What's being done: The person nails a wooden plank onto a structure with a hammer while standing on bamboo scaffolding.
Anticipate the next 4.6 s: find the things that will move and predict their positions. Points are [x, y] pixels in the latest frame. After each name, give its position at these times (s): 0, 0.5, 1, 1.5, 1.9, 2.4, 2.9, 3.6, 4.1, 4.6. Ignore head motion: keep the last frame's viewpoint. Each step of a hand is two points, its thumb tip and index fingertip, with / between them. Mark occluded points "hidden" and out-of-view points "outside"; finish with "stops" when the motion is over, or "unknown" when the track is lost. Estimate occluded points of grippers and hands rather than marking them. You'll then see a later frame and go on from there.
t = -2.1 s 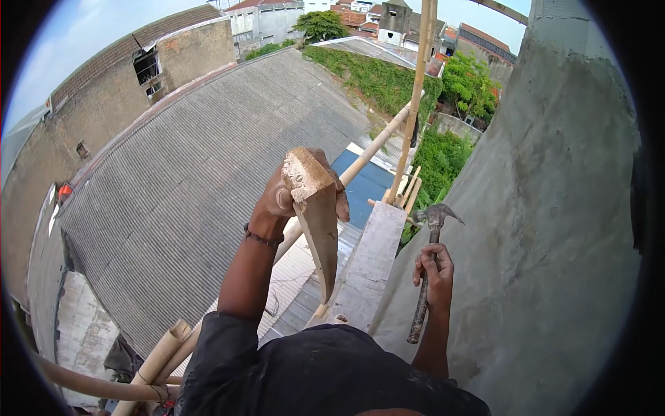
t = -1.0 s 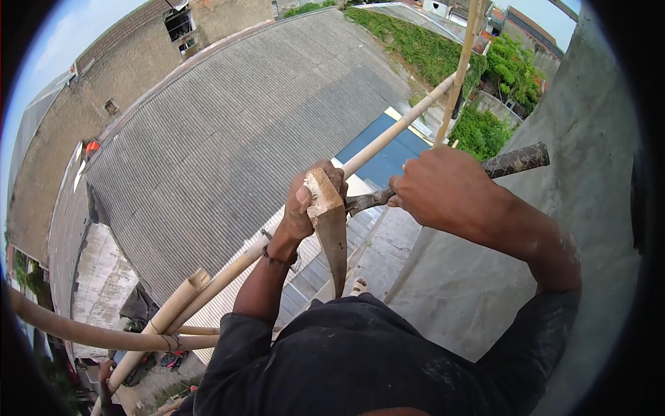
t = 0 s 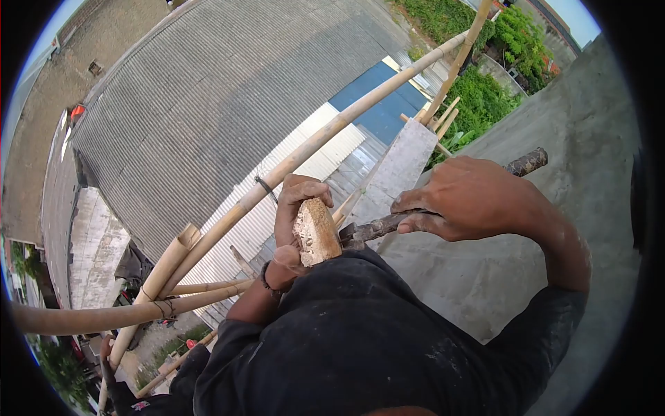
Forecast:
wooden plank: [318, 234] [332, 196] [324, 177] [324, 162] [338, 152] [354, 159] [368, 161] [377, 159] [382, 152] [397, 162]
claw hammer: [426, 208] [455, 183] [454, 162] [434, 166] [456, 155] [476, 150] [486, 163] [484, 162] [480, 172] [459, 188]
left hand: [306, 256]/[327, 185] [335, 206]/[339, 150] [332, 167]/[333, 131] [357, 170]/[341, 111] [339, 150]/[341, 101] [364, 143]/[363, 111] [388, 144]/[382, 107] [401, 156]/[389, 119] [395, 148]/[390, 112] [420, 162]/[410, 125]
right hand: [411, 229]/[414, 212] [429, 212]/[453, 177] [420, 194]/[446, 168] [417, 188]/[438, 165] [433, 181]/[456, 156] [443, 176]/[468, 155] [454, 187]/[472, 167] [455, 183]/[470, 162] [450, 188]/[465, 169] [456, 203]/[466, 189]

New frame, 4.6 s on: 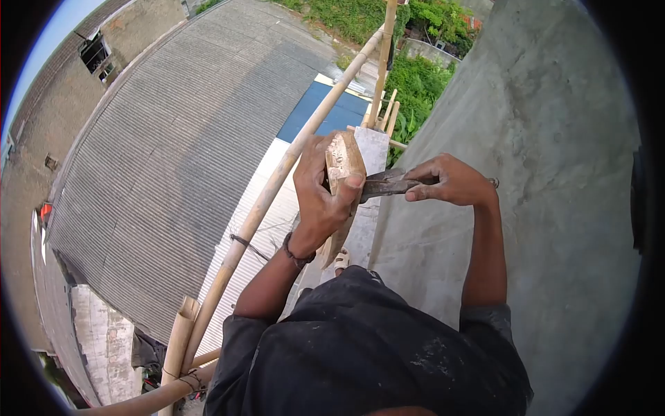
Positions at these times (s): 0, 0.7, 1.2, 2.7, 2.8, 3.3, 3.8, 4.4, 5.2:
wooden plank: [344, 187] [345, 166] [349, 173] [349, 125] [361, 114] [412, 106] [443, 109] [462, 128] [483, 131]
claw hammer: [414, 184] [416, 183] [455, 194] [388, 228] [391, 229] [392, 223] [435, 201] [450, 173] [467, 166]
left hand: [361, 182]/[346, 147] [337, 154]/[338, 118] [324, 163]/[326, 121] outside/[347, 1] outside outside outside/[522, 28] [426, 53]/[421, 44] [281, 186]/[268, 176]
right hand: [415, 199]/[420, 182] [412, 197]/[412, 189] [455, 202]/[457, 203] [386, 205]/[373, 205] [389, 207]/[379, 201] [400, 193]/[381, 187] [435, 189]/[427, 162] [443, 158]/[444, 159] [464, 148]/[465, 153]

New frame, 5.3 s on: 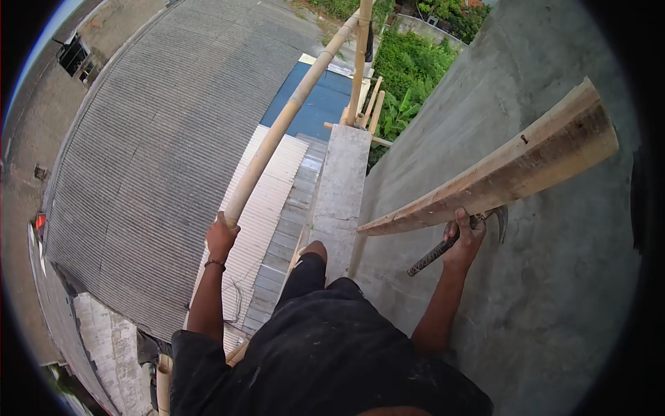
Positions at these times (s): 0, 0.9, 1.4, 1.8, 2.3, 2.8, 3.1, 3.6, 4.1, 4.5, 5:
wooden plank: [494, 181] [477, 139] [409, 86] [383, 81] [359, 96] [341, 124] [344, 150] [368, 96] [369, 93] [369, 105] [366, 117]
claw hammer: [457, 234] [452, 197] [413, 143] [404, 133] [393, 130] [378, 123] [373, 127] [389, 124] [345, 113] [334, 114] [348, 104]
left hand: [237, 227]/[222, 215] [223, 287]/[210, 275] [223, 286]/[211, 276] [224, 287]/[213, 278] [228, 287]/[215, 282] [232, 282]/[208, 275] [375, 117]/[312, 77] [373, 109]/[362, 97] [373, 106]/[362, 101] [368, 125]/[359, 118] [361, 137]/[357, 129]
right hand: [461, 208]/[462, 209] [452, 168]/[451, 170] [397, 121]/[404, 126] [381, 115]/[388, 118] [365, 125]/[365, 110] [365, 134]/[363, 124] [369, 141]/[359, 130] [370, 113]/[372, 120] [331, 99]/[334, 100] [323, 95]/[325, 96] [340, 87]/[341, 91]

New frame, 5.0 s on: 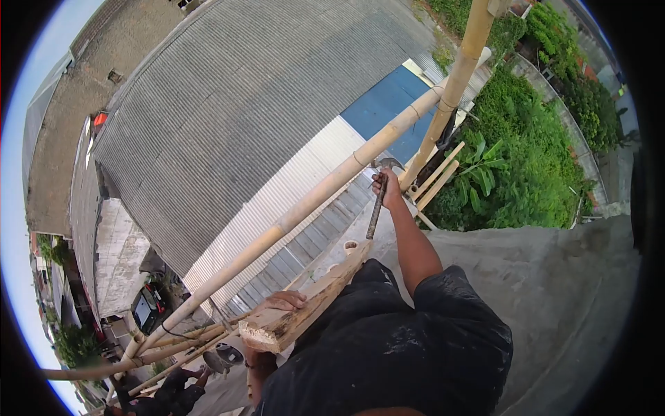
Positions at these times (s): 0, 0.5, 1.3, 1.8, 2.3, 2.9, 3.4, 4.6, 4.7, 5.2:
wooden plank: [306, 304] [322, 293] [340, 240] [353, 247] [379, 266] [388, 254] [394, 253] [347, 207] [349, 210] [367, 262]
claw hammer: [380, 192] [372, 191] [403, 210] [373, 200] [380, 213] [383, 215] [389, 219] [433, 280] [434, 282] [417, 278]
left hand: [269, 337]/[289, 314] [281, 321]/[299, 301] [365, 259]/[345, 213] [373, 283]/[383, 248] [378, 286]/[393, 248] [374, 293]/[402, 230] [376, 290]/[398, 249] [366, 201]/[341, 180] [369, 207]/[352, 186] [355, 290]/[383, 243]
right hand: [381, 169]/[381, 174] [369, 164]/[366, 169] [410, 195]/[392, 198] [364, 198]/[365, 188] [381, 196]/[369, 196] [378, 299]/[385, 230] [375, 212]/[368, 205] [439, 251]/[433, 257] [437, 254]/[430, 259] [425, 257]/[414, 259]

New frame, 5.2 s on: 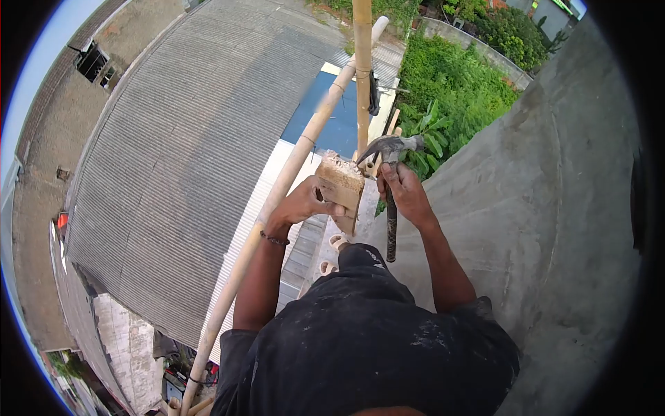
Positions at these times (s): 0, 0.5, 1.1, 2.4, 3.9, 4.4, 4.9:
wooden plank: [342, 192] [323, 192] [335, 172] [329, 185] [312, 155] [311, 167] [311, 174]
claw hammer: [391, 187] [332, 158] [321, 155] [251, 150] [300, 143] [292, 164] [281, 169]
left hand: [343, 215]/[349, 177] [328, 204]/[333, 169] [323, 168]/[327, 174] [255, 155]/[261, 163] [298, 151]/[299, 151] [323, 184]/[311, 162] [320, 184]/[308, 159]
right hand: [386, 163]/[380, 176] [313, 144]/[316, 155] [380, 109]/[374, 117] [381, 106]/[378, 110] [370, 114]/[363, 113] [330, 146]/[313, 158] [330, 175]/[309, 169]

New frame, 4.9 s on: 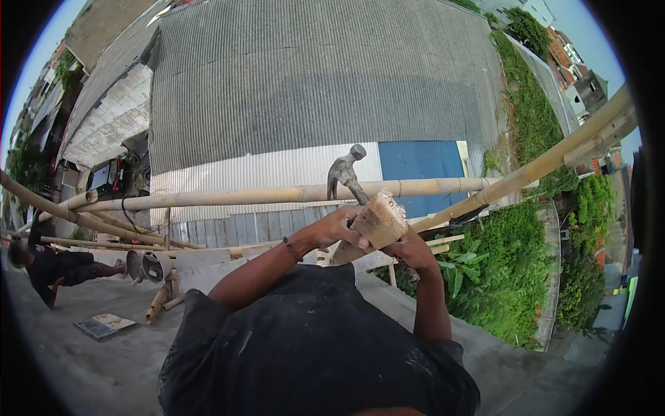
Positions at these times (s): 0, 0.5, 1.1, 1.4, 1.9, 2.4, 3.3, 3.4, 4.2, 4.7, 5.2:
wooden plank: [372, 229] [396, 231] [357, 136] [219, 145] [129, 210] [112, 251] [96, 290] [78, 324] [92, 377] [95, 364] [58, 349]
claw hammer: [361, 196] [448, 228] [457, 264] [399, 237] [342, 229] [305, 233] [199, 268] [198, 269] [213, 194] stops
left hand: [368, 245]/[384, 216] [392, 254]/[404, 214] [360, 75]/[363, 68] [75, 62]/[118, 43] [27, 259]/[47, 207] [38, 322]/[45, 272] [69, 337]/[66, 294] [70, 342]/[69, 303] [91, 382]/[87, 367] [87, 379]/[88, 364] unknown
right hand: [381, 247]/[375, 221] [445, 240]/[437, 233] [437, 262]/[439, 263] [373, 249]/[391, 237] [337, 241]/[348, 226] [308, 242]/[316, 232] [203, 271]/[206, 261] [200, 264]/[202, 257] [219, 195]/[202, 182] [216, 192]/[205, 182] [212, 192]/[206, 181]

